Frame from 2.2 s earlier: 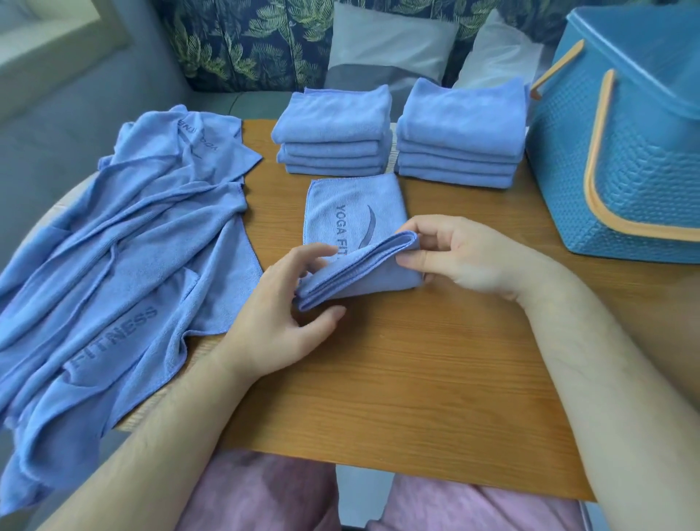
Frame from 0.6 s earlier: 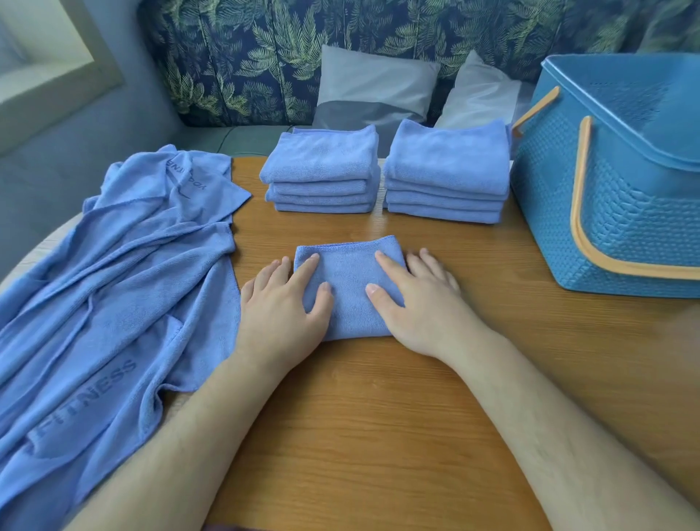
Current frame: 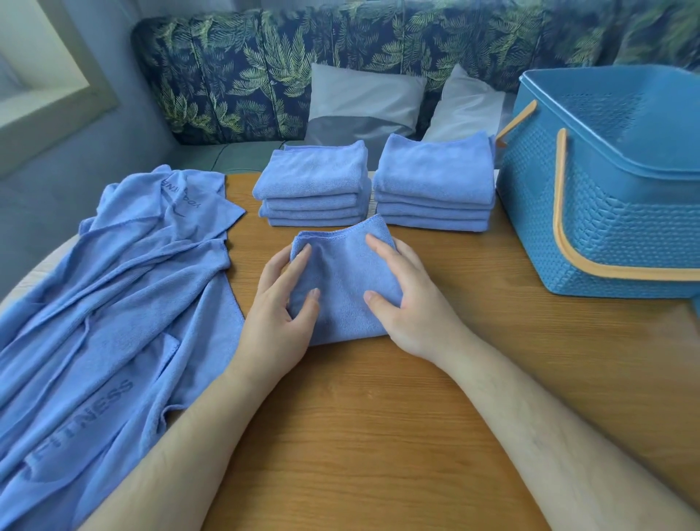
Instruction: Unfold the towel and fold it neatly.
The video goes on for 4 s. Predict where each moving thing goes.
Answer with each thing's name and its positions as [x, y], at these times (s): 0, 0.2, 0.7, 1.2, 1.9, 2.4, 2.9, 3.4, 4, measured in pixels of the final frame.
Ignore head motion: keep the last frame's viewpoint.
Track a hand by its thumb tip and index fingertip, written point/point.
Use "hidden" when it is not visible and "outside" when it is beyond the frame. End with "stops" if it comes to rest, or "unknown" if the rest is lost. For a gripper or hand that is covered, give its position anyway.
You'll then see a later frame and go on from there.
blue towel: [343, 285] [343, 285] [337, 279] [306, 138] [313, 171] [312, 164] stops
blue towel: [109, 296] [109, 296] [109, 296] [109, 296] [109, 296] [109, 296] [109, 298] [184, 342] [298, 410]
left hand: [313, 291]/[308, 246] [312, 291]/[306, 249] [305, 278]/[302, 239] [273, 134]/[279, 103] [307, 155]/[309, 146] [126, 275]/[131, 260] [116, 260]/[114, 272] [224, 311]/[215, 299] [353, 401]/[351, 405]
right hand: [369, 293]/[368, 238] [369, 293]/[368, 239] [367, 287]/[367, 233] [339, 132]/[344, 115] [319, 157]/[320, 138] [152, 289]/[150, 265] [143, 259]/[138, 259] [301, 338]/[288, 344] [467, 411]/[466, 392]

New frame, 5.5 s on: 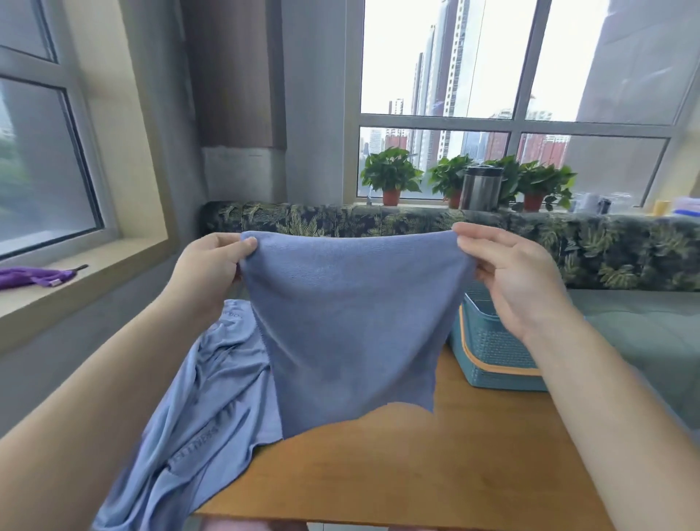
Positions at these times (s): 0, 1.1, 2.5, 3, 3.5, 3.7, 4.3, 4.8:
blue towel: [350, 323] [367, 355] [364, 424] [364, 433] [362, 466] [362, 479] [366, 486] [366, 487]
left hand: [255, 241]/[260, 245] [289, 345]/[294, 345] [300, 417]/[294, 457] [343, 464]/[333, 454] [351, 480]/[349, 452] [344, 455]/[345, 444] [333, 438]/[324, 433] [328, 436]/[324, 431]
right hand: [457, 244]/[452, 233] [447, 363]/[439, 360] [437, 427]/[447, 473] [377, 479]/[382, 446] [373, 494]/[378, 450] [380, 473]/[380, 465] [414, 444]/[418, 439] [413, 439]/[418, 442]

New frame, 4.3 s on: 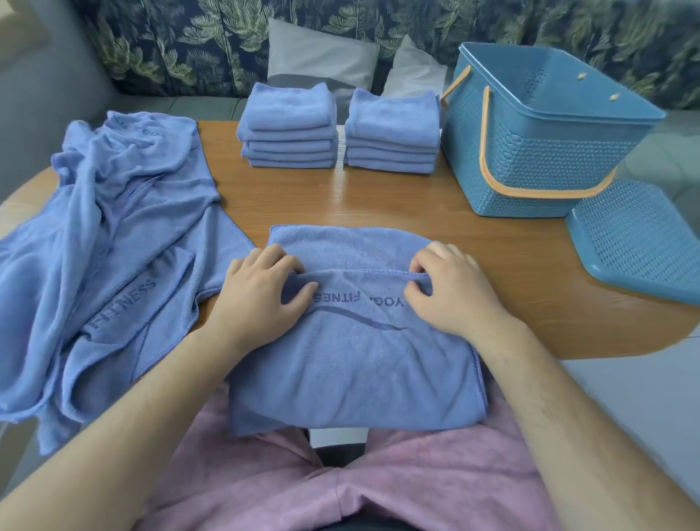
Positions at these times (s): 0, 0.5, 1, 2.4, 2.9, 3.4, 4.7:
left hand: [312, 285]/[300, 279] [306, 283]/[300, 276] [305, 282]/[297, 274] [275, 253]/[273, 242] [271, 248]/[268, 253] [275, 252]/[271, 252] [315, 236]/[314, 237]
right hand: [412, 285]/[417, 278] [411, 279]/[416, 282] [425, 260]/[428, 263] [433, 255]/[434, 263] [438, 253]/[440, 259] [431, 264]/[430, 261] [445, 278]/[451, 275]

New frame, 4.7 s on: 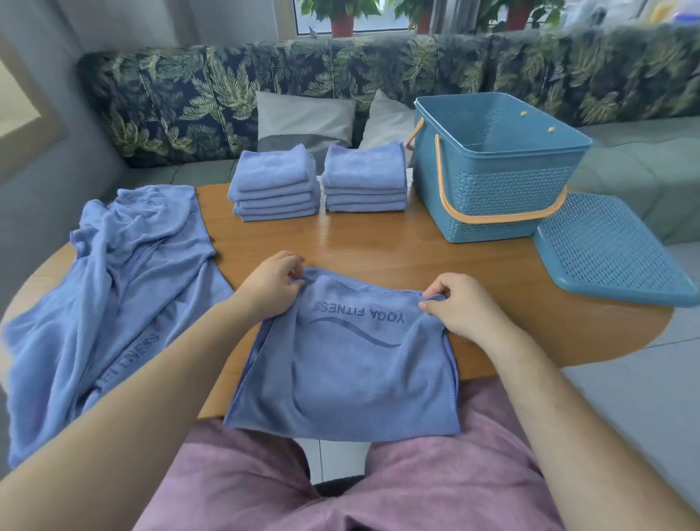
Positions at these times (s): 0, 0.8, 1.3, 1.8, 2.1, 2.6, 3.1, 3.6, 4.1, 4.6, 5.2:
blue towel: [350, 359] [350, 339] [331, 247] [343, 248] [325, 249] [315, 168] [339, 324] [345, 304] [347, 304] [347, 297] [345, 292]
left hand: [300, 278]/[300, 279] [270, 245]/[268, 249] [198, 155]/[185, 151] [77, 63]/[49, 44] [155, 104]/[117, 80] [194, 144]/[203, 137] [237, 344]/[241, 344] [259, 270]/[262, 265] [265, 283]/[267, 279] [262, 270]/[264, 268] [346, 294]/[345, 271]
right hand: [421, 303]/[426, 300] [426, 275]/[435, 273] [462, 172]/[468, 165] [591, 42]/[589, 15] [466, 85]/[484, 47] [431, 157]/[431, 150] [442, 331]/[446, 321] [427, 270]/[427, 262] [411, 271]/[406, 264] [423, 259]/[420, 257] [349, 289]/[352, 266]

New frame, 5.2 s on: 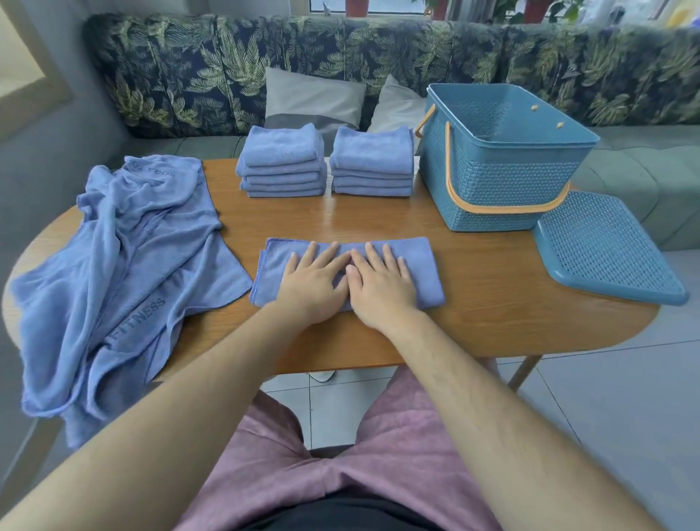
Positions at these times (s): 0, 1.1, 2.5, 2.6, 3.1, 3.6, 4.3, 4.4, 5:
blue towel: [348, 272] [350, 275] [317, 278] [316, 278] [317, 274] [313, 269] [320, 298] [320, 298] [322, 290]
left hand: [349, 273]/[349, 252] [317, 283]/[320, 260] [321, 325]/[324, 283] [323, 327]/[323, 280] [308, 336]/[314, 318] [312, 332]/[309, 292] [281, 274]/[277, 252] [288, 281]/[289, 271] [299, 300]/[287, 265]
right hand: [352, 268]/[356, 247] [341, 296]/[348, 292] [338, 315]/[332, 282] [336, 315]/[331, 281] [335, 347]/[330, 302] [357, 294]/[351, 291] [358, 278]/[362, 252] [359, 293]/[356, 275] [353, 297]/[354, 259]

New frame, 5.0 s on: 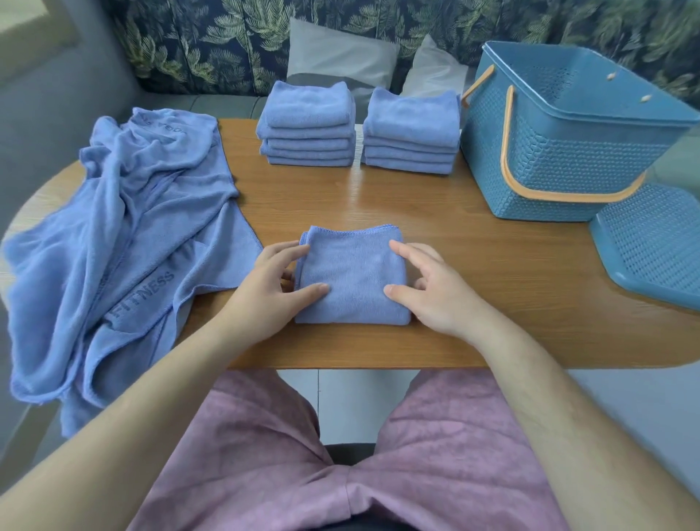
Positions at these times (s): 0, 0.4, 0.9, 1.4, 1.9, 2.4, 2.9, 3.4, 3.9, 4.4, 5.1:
blue towel: [351, 276] [351, 277] [349, 256] [328, 82] [417, 103] [412, 122] [415, 106] stops
blue towel: [107, 232] [107, 232] [107, 232] [107, 232] [107, 232] [107, 232] [107, 232] [107, 232] [166, 225] [224, 247] [317, 282]
left hand: [325, 286]/[313, 245] [331, 284]/[321, 252] [324, 266]/[319, 225] [305, 87]/[301, 54] [396, 101]/[395, 98] [405, 112]/[401, 98] [330, 165]/[336, 163] [146, 226]/[134, 214] [120, 200]/[127, 214] [228, 209]/[233, 199] [344, 265]/[330, 268]
right hand: [385, 287]/[388, 243] [374, 285]/[379, 250] [374, 275]/[380, 224] [355, 88]/[356, 48] [440, 113]/[441, 102] [418, 113]/[423, 98] [344, 175]/[342, 165] [165, 226]/[168, 203] [150, 173]/[164, 204] [268, 203]/[259, 182] [398, 275]/[388, 279]

